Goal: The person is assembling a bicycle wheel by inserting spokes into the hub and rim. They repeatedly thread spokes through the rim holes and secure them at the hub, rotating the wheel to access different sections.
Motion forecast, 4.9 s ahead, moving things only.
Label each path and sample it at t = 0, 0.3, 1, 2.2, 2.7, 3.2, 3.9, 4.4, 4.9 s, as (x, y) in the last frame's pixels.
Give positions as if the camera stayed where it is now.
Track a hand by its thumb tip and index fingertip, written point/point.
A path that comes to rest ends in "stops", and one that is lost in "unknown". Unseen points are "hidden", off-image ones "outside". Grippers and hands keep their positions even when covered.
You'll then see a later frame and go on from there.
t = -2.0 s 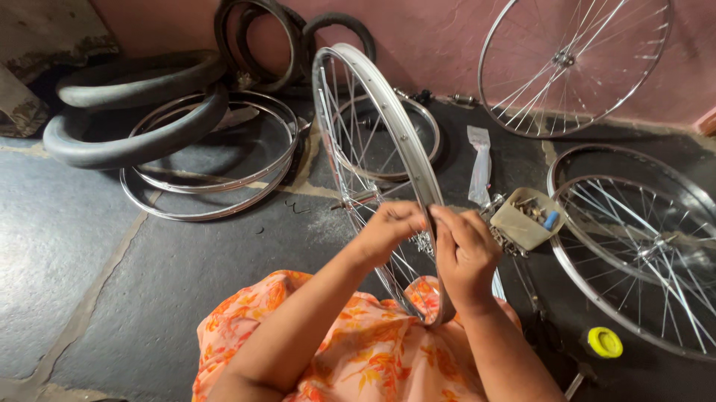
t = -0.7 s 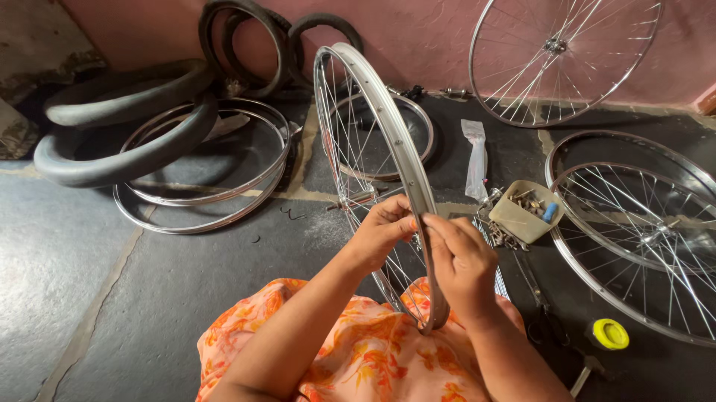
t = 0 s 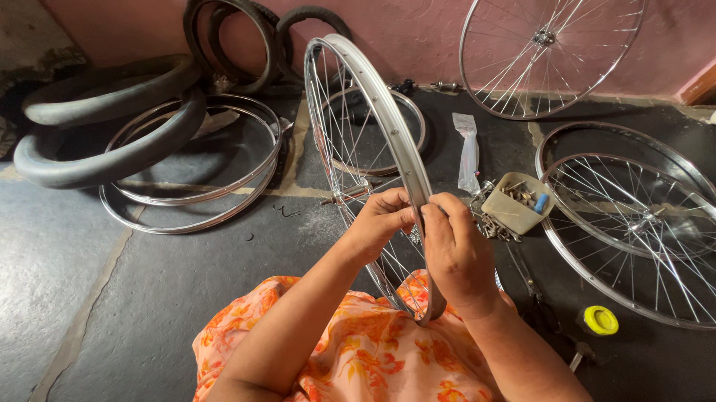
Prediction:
left hand: (416, 213)/(421, 208) (413, 210)/(415, 209) (412, 212)/(415, 209) (420, 206)/(424, 206) (410, 214)/(421, 198) (407, 216)/(420, 197) (407, 215)/(420, 205) (406, 224)/(420, 209) (410, 215)/(421, 210)
right hand: (426, 215)/(426, 204) (420, 221)/(420, 209) (433, 226)/(427, 208) (430, 215)/(426, 205) (422, 222)/(423, 213) (432, 245)/(420, 215) (433, 249)/(462, 209) (436, 251)/(466, 212) (434, 226)/(429, 205)

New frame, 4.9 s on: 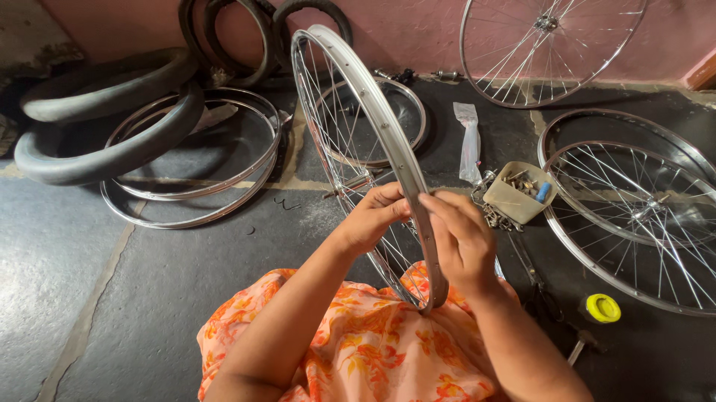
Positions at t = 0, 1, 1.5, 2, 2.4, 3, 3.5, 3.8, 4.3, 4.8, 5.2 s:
partly laced silver bicycle wheel: (366, 173) (357, 171) (316, 161) (311, 150) (324, 149) (335, 147) stops
left hand: (410, 205)/(421, 200) (378, 198)/(384, 179) (280, 155)/(298, 154) (224, 135)/(248, 132) (238, 118)/(260, 127) (252, 114)/(275, 124) (251, 117)/(274, 129) (250, 119)/(273, 129) (249, 122)/(271, 134) (257, 124)/(283, 131) (261, 126)/(284, 116)
right hand: (433, 216)/(428, 195) (399, 206)/(428, 174) (400, 220)/(401, 202) (357, 190)/(360, 170) (363, 184)/(362, 177) (356, 185)/(370, 185) (357, 181)/(370, 186) (359, 180)/(371, 187) (362, 177)/(373, 187) (369, 186)/(373, 183) (375, 192)/(376, 180)

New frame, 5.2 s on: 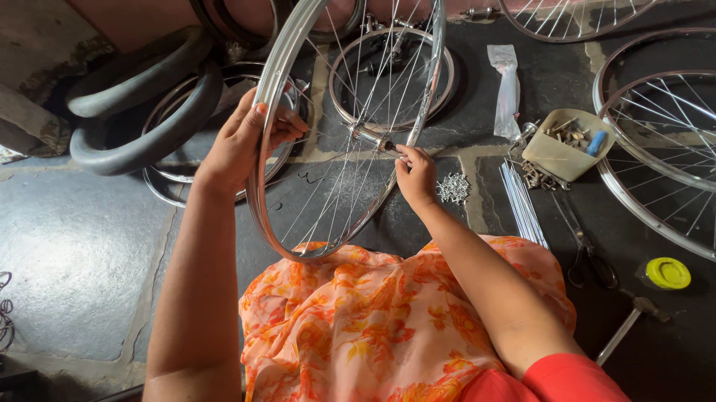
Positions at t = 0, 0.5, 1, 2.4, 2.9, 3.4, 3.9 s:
partly laced silver bicycle wheel: (348, 121) (349, 120) (349, 120) (395, 126) (396, 135) (404, 135) (415, 131)
left hand: (259, 103)/(284, 88) (265, 106)/(289, 110) (263, 111)/(282, 127) (413, 116)/(416, 132) (455, 184)/(448, 153) (468, 164)/(469, 156) (481, 171)/(485, 179)
right hand: (397, 159)/(398, 145) (402, 156)/(399, 146) (403, 162)/(399, 148) (413, 206)/(429, 166) (475, 176)/(459, 158) (480, 184)/(475, 158) (499, 190)/(498, 164)

